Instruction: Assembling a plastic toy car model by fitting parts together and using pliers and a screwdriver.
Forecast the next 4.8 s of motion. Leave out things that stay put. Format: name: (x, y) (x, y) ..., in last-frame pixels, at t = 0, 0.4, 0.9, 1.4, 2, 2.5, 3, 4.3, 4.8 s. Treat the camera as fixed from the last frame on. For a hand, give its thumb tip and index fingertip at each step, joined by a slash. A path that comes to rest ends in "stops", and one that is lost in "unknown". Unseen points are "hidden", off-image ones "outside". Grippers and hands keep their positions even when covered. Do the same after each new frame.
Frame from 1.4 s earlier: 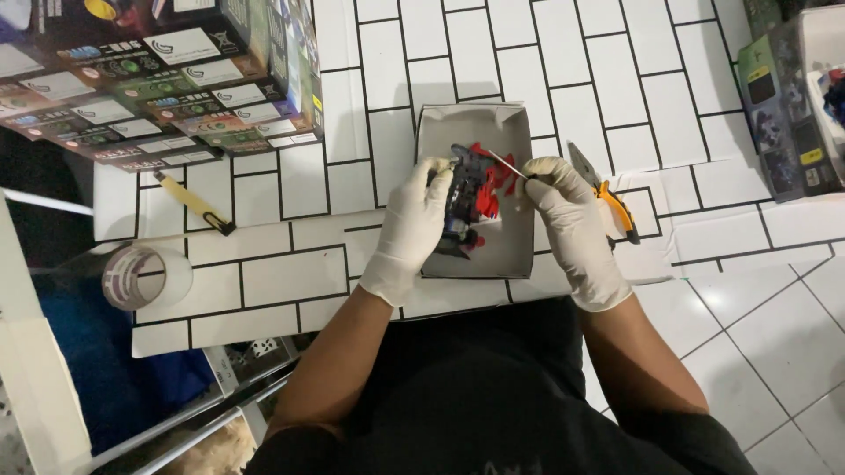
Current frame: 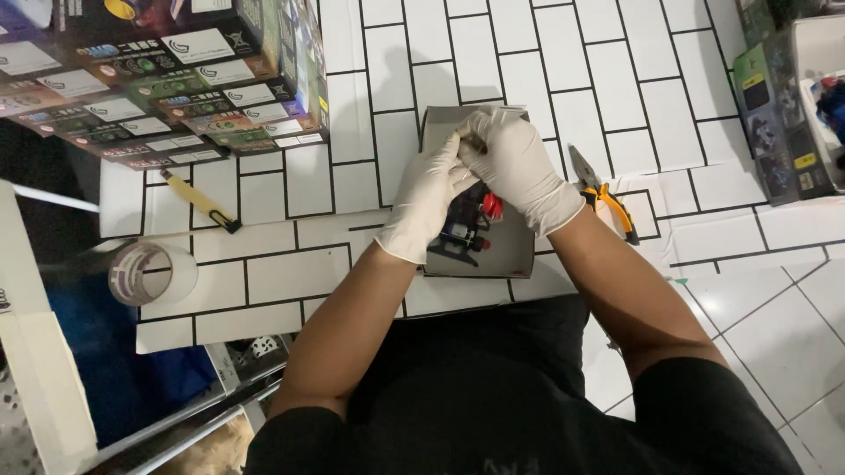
black toy car chassis: (461, 222) (461, 222) (461, 222) (461, 222) (461, 222) (461, 222) (457, 212) (438, 203) (455, 213)
thin metal axle rod: hidden (465, 140) (432, 130) (515, 116) hidden hidden hidden hidden hidden
left hand: (459, 125)/(464, 137) (458, 128)/(447, 113) (420, 134)/(429, 155) (496, 166)/(506, 108) (490, 159)/(499, 129) (466, 148)/(466, 125) (458, 167)/(450, 119) (432, 170)/(429, 163) (455, 200)/(448, 178)
right hand: (458, 146)/(461, 138) (469, 132)/(462, 107) (552, 112)/(540, 102) (504, 148)/(503, 142) (483, 153)/(482, 148) (484, 138)/(478, 126) (463, 190)/(457, 153) (493, 166)/(484, 161) (469, 195)/(472, 182)

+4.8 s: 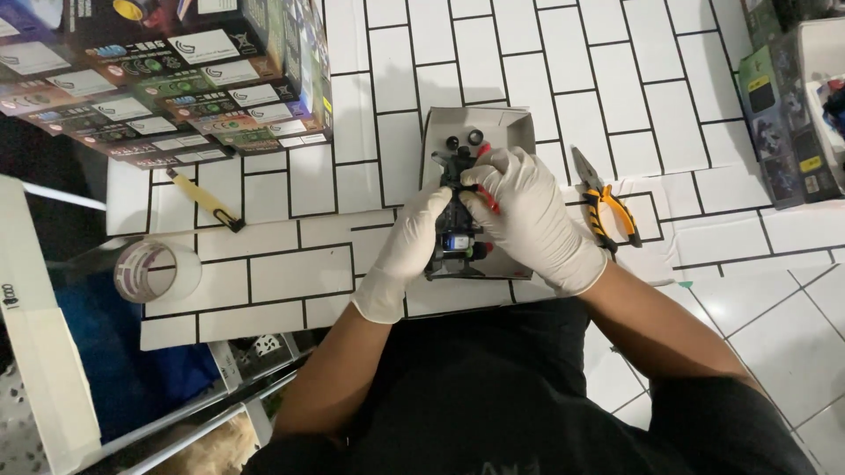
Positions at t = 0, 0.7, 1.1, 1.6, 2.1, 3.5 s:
black toy car chassis: (456, 215) (433, 200) (459, 209) (457, 209) (441, 196) (470, 206)
left hand: (456, 202)/(450, 180) (412, 168)/(409, 162) (443, 196)/(436, 174) (444, 187)/(449, 171) (444, 197)/(425, 168) (438, 204)/(435, 196)
right hand: (471, 197)/(473, 184) (490, 207)/(487, 198) (474, 211)/(475, 200) (468, 201)/(468, 193) (465, 228)/(462, 216) (490, 244)/(487, 236)

